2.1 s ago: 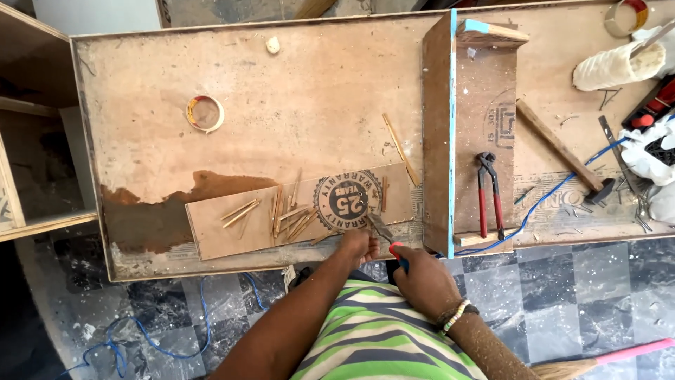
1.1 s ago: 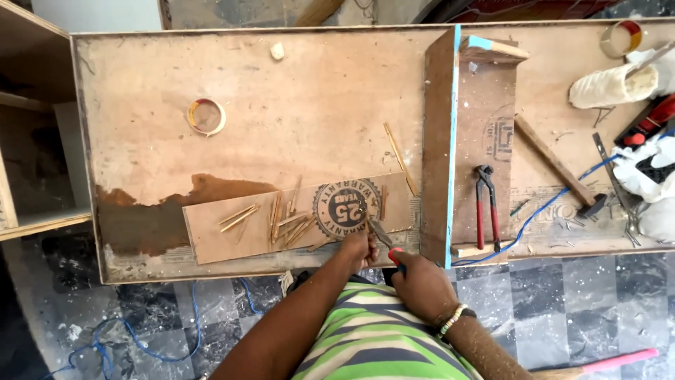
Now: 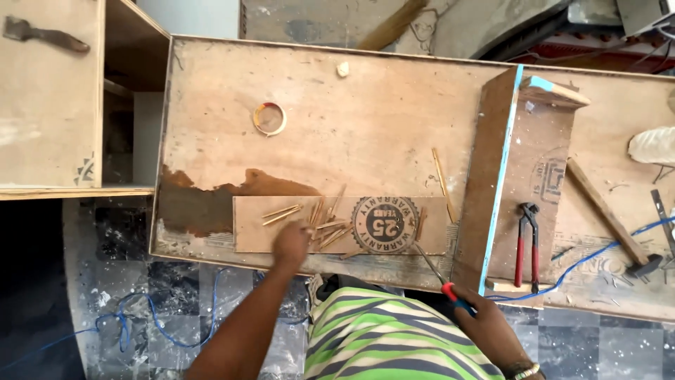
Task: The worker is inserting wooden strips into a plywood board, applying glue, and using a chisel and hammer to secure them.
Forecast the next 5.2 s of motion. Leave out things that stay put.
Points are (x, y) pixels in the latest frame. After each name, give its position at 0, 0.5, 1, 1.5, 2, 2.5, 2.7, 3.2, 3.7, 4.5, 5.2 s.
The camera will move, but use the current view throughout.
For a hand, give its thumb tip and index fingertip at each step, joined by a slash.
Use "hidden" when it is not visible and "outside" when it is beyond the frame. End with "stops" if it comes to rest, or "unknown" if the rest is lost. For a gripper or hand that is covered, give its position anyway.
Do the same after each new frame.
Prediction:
chisel with blue and red handle: (443, 283) (454, 293) (458, 302) (475, 308) (447, 286) (431, 303) (444, 296) (446, 273) (466, 285) (453, 277) (456, 284)
wooden-handled hammer: (610, 216) (610, 216) (610, 216) (610, 216) (610, 216) (581, 197) (596, 234) (614, 240) (589, 238) (573, 278) (552, 330)
left hand: (309, 231)/(310, 230) (277, 222)/(266, 209) (296, 223)/(293, 219) (404, 245)/(397, 215) (478, 295)/(458, 288) (451, 326)/(454, 312) (458, 319)/(462, 305) (451, 297)/(462, 289) (487, 308)/(488, 297) (474, 303)/(480, 290) (483, 314)/(469, 294)
right hand: (458, 310)/(453, 286) (467, 322)/(466, 301) (471, 336)/(470, 313) (502, 342)/(499, 321) (636, 231)/(629, 226) (592, 202)/(601, 211) (604, 214)/(594, 228) (597, 224)/(591, 224) (553, 238)/(567, 224) (648, 344)/(642, 335) outside/(530, 379)

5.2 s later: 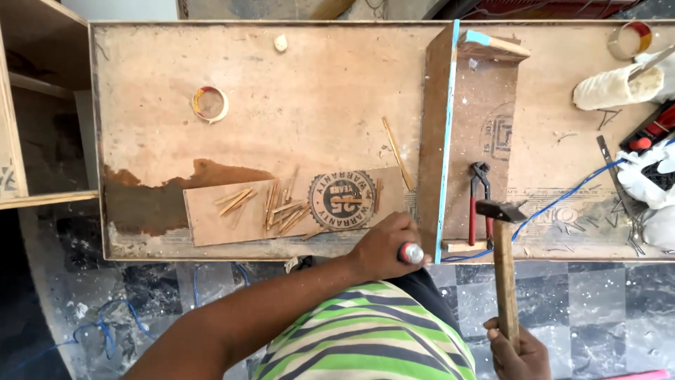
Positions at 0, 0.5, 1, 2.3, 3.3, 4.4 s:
chisel with blue and red handle: (401, 243) (413, 248) (407, 228) (395, 226) (395, 223) (390, 222)
wooden-handled hammer: (505, 280) (523, 275) (505, 288) (493, 291) (492, 290) hidden
left hand: (427, 269)/(413, 252) (458, 287)/(439, 254) (446, 268)/(438, 253) (425, 266)/(419, 254) (426, 265)/(418, 252) (422, 261)/(414, 246)
right hand: (492, 334)/(486, 329) (508, 327)/(502, 325) (497, 341)/(491, 337) (491, 341)/(487, 339) (490, 341)/(486, 338) unknown

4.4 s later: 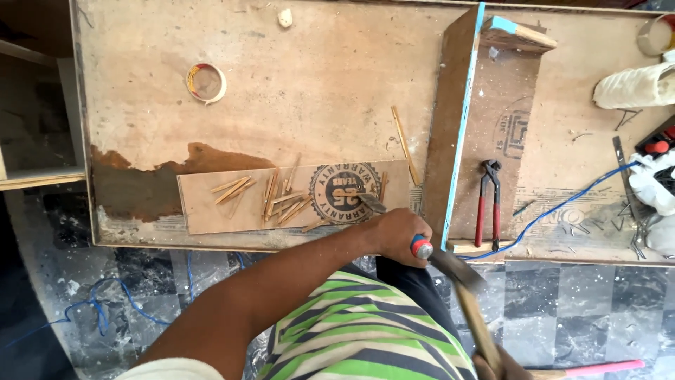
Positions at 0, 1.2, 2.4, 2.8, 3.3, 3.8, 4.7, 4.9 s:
chisel with blue and red handle: (392, 222) (379, 213) (376, 171) (376, 175) (376, 177) (379, 190) (385, 206) (380, 217)
wooden-handled hammer: hidden (486, 316) (492, 313) (494, 313) (485, 308) (443, 268) (456, 311) (449, 294)
left hand: (423, 265)/(416, 249) (403, 219)/(392, 216) (397, 171)/(385, 182) (397, 176)/(383, 184) (398, 180)/(387, 188) (400, 195)/(393, 195) (399, 210)/(387, 210) (396, 225)/(391, 215)

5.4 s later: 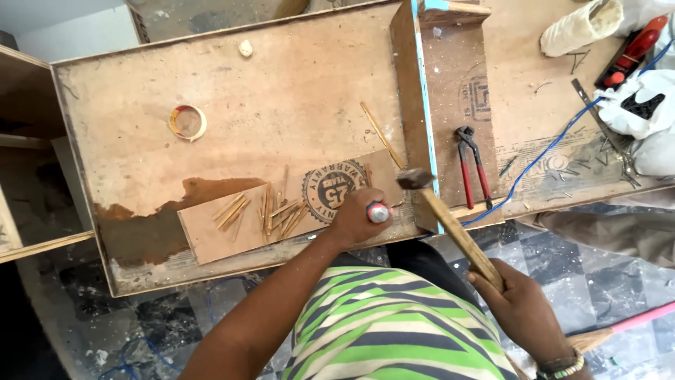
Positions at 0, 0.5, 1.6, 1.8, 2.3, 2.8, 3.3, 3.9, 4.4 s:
chisel with blue and red handle: (374, 212) (312, 178) (190, 335) (216, 312) (280, 263) (290, 216) (279, 220) (182, 271) (242, 247)
wooden-handled hammer: (456, 232) (477, 234) (376, 179) stops
short wooden strip pieces: hidden (338, 189) (338, 189) (338, 189) (317, 248) (312, 204) (308, 198) (333, 188) (335, 187)
left hand: (391, 215)/(382, 208) (299, 154)/(303, 159) (191, 315)/(197, 321) (228, 292)/(232, 301) (303, 257)/(296, 254) (319, 209)/(316, 209) (310, 215)/(309, 212) (202, 249)/(201, 246) (230, 220)/(236, 226)
right hand: (470, 275)/(478, 275) (477, 276)/(473, 273) (358, 202)/(358, 196) (352, 214)/(354, 203) (313, 257)/(320, 252) (356, 216)/(355, 209) (327, 214)/(329, 221) (338, 204)/(343, 198) (395, 205)/(396, 198)

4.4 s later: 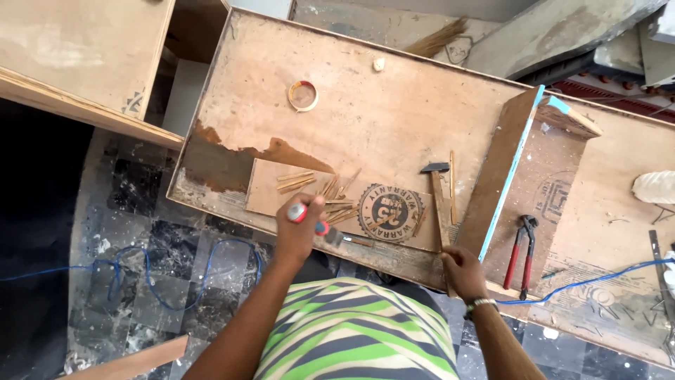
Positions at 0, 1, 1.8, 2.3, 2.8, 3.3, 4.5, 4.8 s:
chisel with blue and red handle: (317, 226) (302, 222) (326, 220) (348, 194) (292, 207) (216, 295) (304, 245) (330, 225)
long thin wooden strip: (395, 244) (395, 244) (395, 244) (395, 244) (395, 244) (395, 244) (403, 244) (408, 252)
left hand: (320, 199)/(320, 206) (340, 210)/(332, 208) (361, 214)/(356, 211) (382, 194)/(363, 192) (319, 202)/(309, 210) (243, 281)/(240, 283) (338, 239)/(330, 241) (358, 215)/(350, 225)
right hand: (443, 255)/(445, 249) (481, 363)/(481, 357) (483, 367)/(481, 362) (478, 335)/(476, 330) (384, 255)/(377, 233) (392, 230)/(400, 224) (416, 238)/(417, 234) (415, 252)/(417, 239)

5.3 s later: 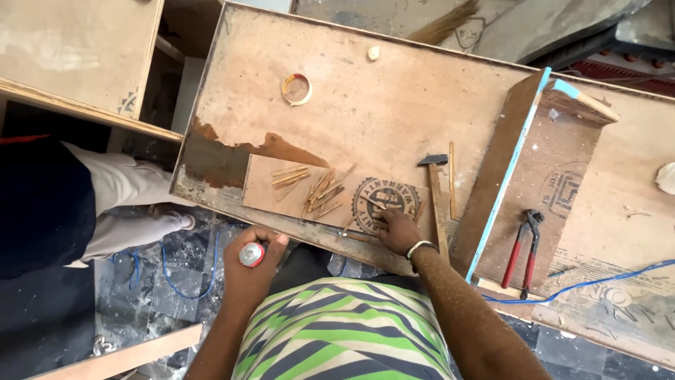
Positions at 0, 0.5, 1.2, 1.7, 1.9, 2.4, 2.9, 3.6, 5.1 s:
chisel with blue and red handle: (254, 253) (277, 239) (336, 189) (384, 194) (408, 244) (376, 191) (333, 162) (309, 143) (309, 143)
wooden-handled hammer: (439, 216) (439, 216) (443, 210) (521, 268) (526, 306) (508, 345) (490, 321) (494, 330) hidden
left hand: (284, 238)/(280, 246) (307, 228)/(301, 235) (342, 174)/(332, 167) (410, 202)/(397, 203) (449, 266)/(431, 254) (393, 169)/(384, 177) (286, 143)/(303, 154) (328, 195)/(313, 184) (306, 196)/(301, 188)
right hand: (380, 233)/(381, 216) (385, 235)/(385, 217) (443, 237)/(453, 230) (483, 293)/(484, 293) (503, 316)/(500, 322) (492, 363)/(492, 361) (479, 340)/(481, 339) (479, 353)/(484, 351) unknown

